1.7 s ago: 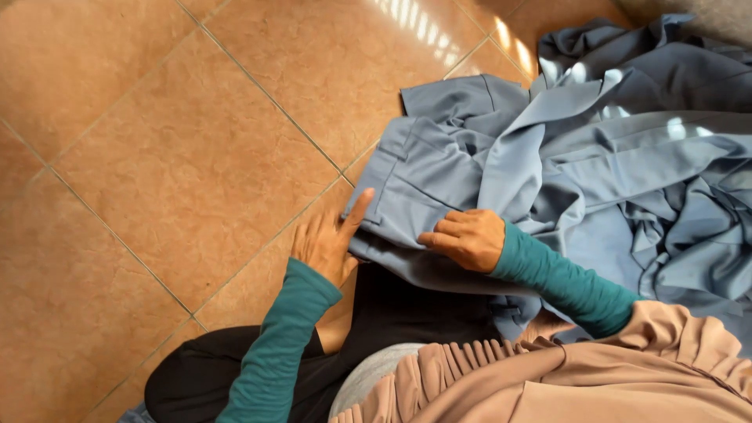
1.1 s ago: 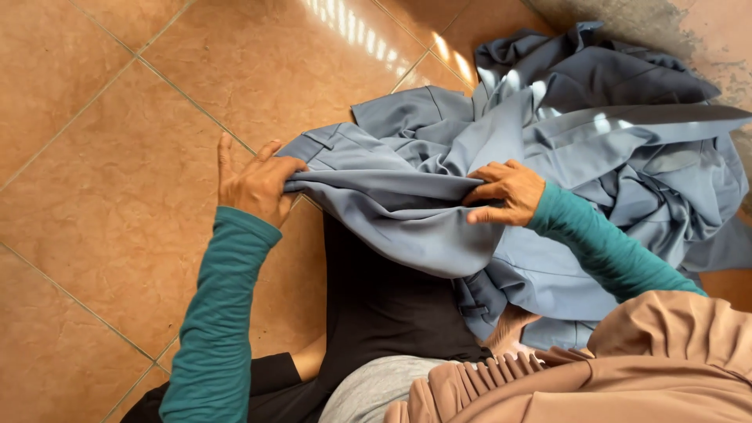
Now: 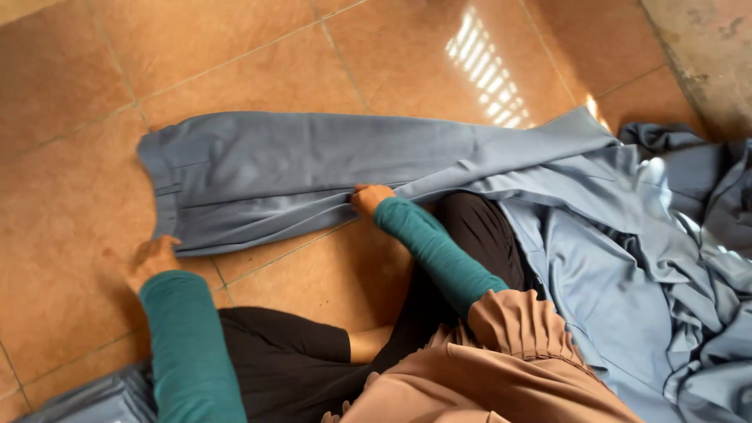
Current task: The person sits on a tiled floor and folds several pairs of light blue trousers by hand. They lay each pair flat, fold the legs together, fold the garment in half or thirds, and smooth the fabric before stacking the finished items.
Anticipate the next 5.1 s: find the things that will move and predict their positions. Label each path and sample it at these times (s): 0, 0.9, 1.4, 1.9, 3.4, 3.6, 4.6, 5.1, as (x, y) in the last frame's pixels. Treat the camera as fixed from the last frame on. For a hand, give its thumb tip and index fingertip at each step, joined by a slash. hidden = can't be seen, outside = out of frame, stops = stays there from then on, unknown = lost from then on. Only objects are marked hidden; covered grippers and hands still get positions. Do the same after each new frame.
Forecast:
light blue trousers: (364, 162) (211, 211) (191, 219) (132, 214) (213, 219) (214, 218) (226, 218) (302, 191)
left hand: (163, 244)/(174, 242) (137, 288)/(131, 273) (228, 242)/(229, 223) (102, 222)/(100, 189) (283, 221)/(270, 199) (295, 205)/(281, 184) (307, 205)/(284, 192) (370, 192)/(355, 180)
right hand: (353, 208)/(357, 204) (357, 202)/(353, 207) (351, 196)/(355, 193) (370, 88)/(351, 86) (437, 167)/(439, 141) (376, 149)/(378, 130) (409, 163)/(430, 150) (473, 115)/(466, 105)

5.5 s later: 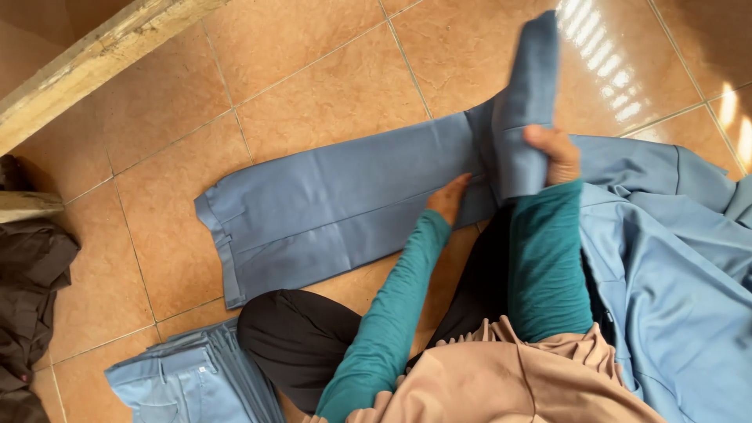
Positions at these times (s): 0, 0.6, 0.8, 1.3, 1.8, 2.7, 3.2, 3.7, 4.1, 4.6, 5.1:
light blue trousers: (388, 188) (342, 200) (340, 202) (342, 207) (345, 202) (340, 224) (370, 204) (364, 210) (362, 210) (361, 207) (348, 198)
left hand: (458, 178)/(466, 174) (356, 203)/(336, 190) (373, 201)/(354, 181) (380, 204)/(361, 188) (370, 224)/(350, 204) (445, 263)/(441, 263) (378, 251)/(387, 242) (347, 243)/(323, 233) (346, 244)/(321, 234) (342, 242)/(319, 231) (334, 242)/(310, 235)
right hand: (518, 142)/(525, 106) (382, 182)/(377, 161) (371, 197)/(363, 175) (492, 135)/(497, 114) (488, 165)/(504, 158) (340, 231)/(344, 197) (440, 224)/(417, 201) (374, 228)/(366, 208) (388, 186)/(388, 162) (394, 140)/(401, 113) (417, 195)/(421, 170)

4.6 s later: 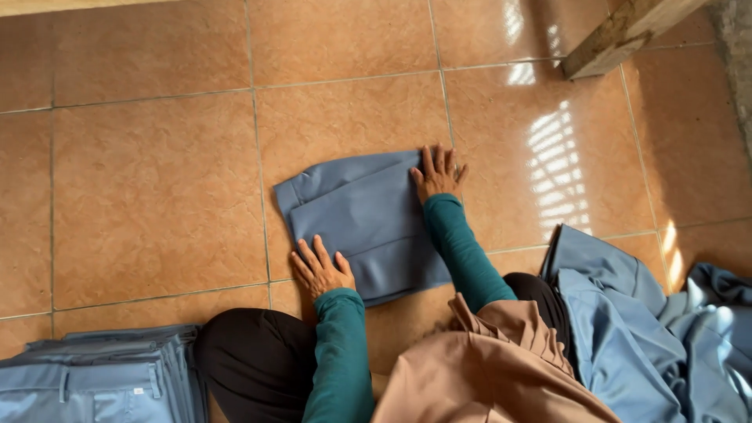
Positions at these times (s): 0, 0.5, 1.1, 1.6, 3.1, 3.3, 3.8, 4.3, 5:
light blue trousers: (364, 223) (355, 214) (375, 240) (352, 254) (398, 233) (402, 238) (399, 241) (406, 240) (393, 241)
left hand: (336, 254)/(316, 237) (325, 251)/(303, 239) (346, 267)/(314, 268) (382, 255)/(357, 235) (368, 231)/(365, 221) (362, 215)/(359, 215) (358, 223)/(321, 212) (390, 230)/(384, 208) (417, 310)/(408, 314)
right hand: (412, 169)/(425, 146) (421, 227)/(430, 205) (430, 288)/(418, 244) (403, 276)/(425, 249) (455, 241)/(471, 218) (464, 244)/(481, 224) (481, 257)/(498, 239) (476, 251)/(494, 232) (442, 241)/(472, 227)

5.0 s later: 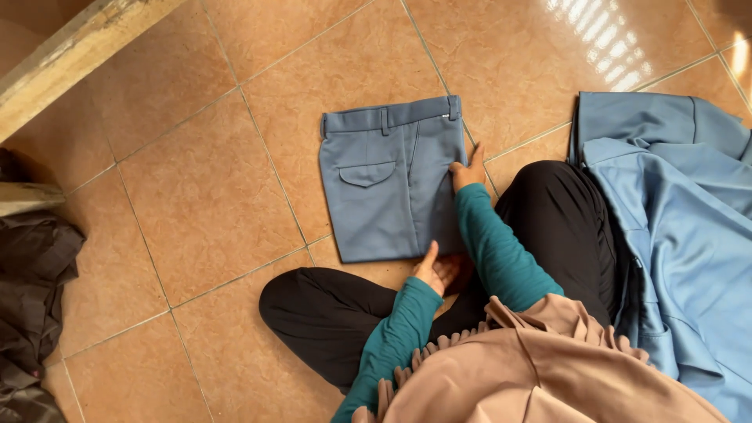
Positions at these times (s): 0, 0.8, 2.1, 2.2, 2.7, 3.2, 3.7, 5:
light blue trousers: (394, 180) (308, 242) outside outside outside (179, 346) stops
left hand: (439, 239)/(439, 247) (313, 265)/(307, 254) (248, 404)/(231, 412) (249, 402)/(230, 411) (232, 396)/(220, 402) (225, 312)/(213, 311) (443, 149)/(432, 132) (643, 182)/(625, 160)
right hand: (452, 165)/(481, 140) (406, 140)/(419, 143) (262, 343)/(250, 331) (261, 340)/(252, 330) (243, 328)/(231, 317) (261, 274)/(260, 253) (500, 148)/(506, 126) (745, 150)/outside

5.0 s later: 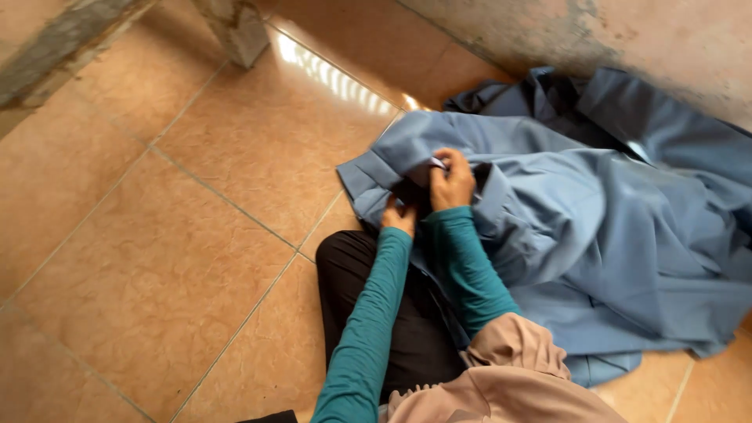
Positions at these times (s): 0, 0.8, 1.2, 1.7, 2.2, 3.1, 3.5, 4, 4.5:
light blue trousers: (541, 206) (334, 219) (261, 235) (239, 273) (238, 268) (219, 268) (223, 264) (228, 249) outside
left hand: (416, 204)/(400, 194) (181, 308)/(171, 309) (202, 230)/(205, 229) (203, 361)/(195, 355) (183, 282)/(147, 251) (158, 271)/(153, 258) (141, 281)/(133, 265) (122, 253)/(115, 240) outside
right hand: (436, 165)/(436, 156) (244, 167)/(236, 156) (234, 232)/(224, 209) (198, 238)/(192, 236) (214, 234)/(208, 243) (263, 233)/(238, 220) (277, 212)/(278, 203) (328, 195)/(327, 186) (194, 128)/(179, 122)

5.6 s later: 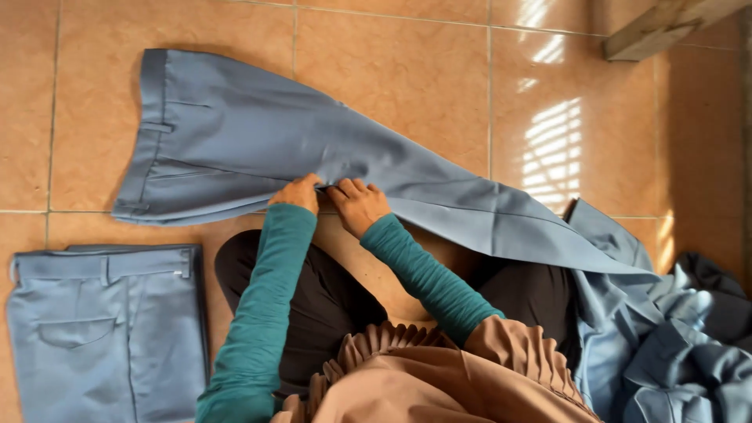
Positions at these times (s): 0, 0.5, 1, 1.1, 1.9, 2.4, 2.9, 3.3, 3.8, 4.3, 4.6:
light blue trousers: (347, 165) (314, 139) (311, 137) (289, 152) (270, 158) (274, 160) (273, 158) (274, 163) (276, 158) stops
left hand: (312, 195)/(319, 183) (228, 157)/(239, 141) (142, 181)/(140, 142) (144, 200)/(125, 172) (336, 228)/(334, 218) (331, 220)/(327, 217) (331, 229)/(328, 227) (373, 191)/(371, 176) (336, 150)/(315, 130) (352, 130)/(347, 107) (398, 157)/(391, 130)
right hand: (336, 199)/(333, 194) (504, 205)/(509, 203) (537, 175)/(517, 176) (492, 206)/(476, 206) (484, 210)/(501, 194) (504, 206)/(515, 182) (491, 217)/(489, 199) (438, 184)/(445, 166) (480, 163)/(493, 147) (469, 145)/(480, 126) (429, 156)/(442, 132)

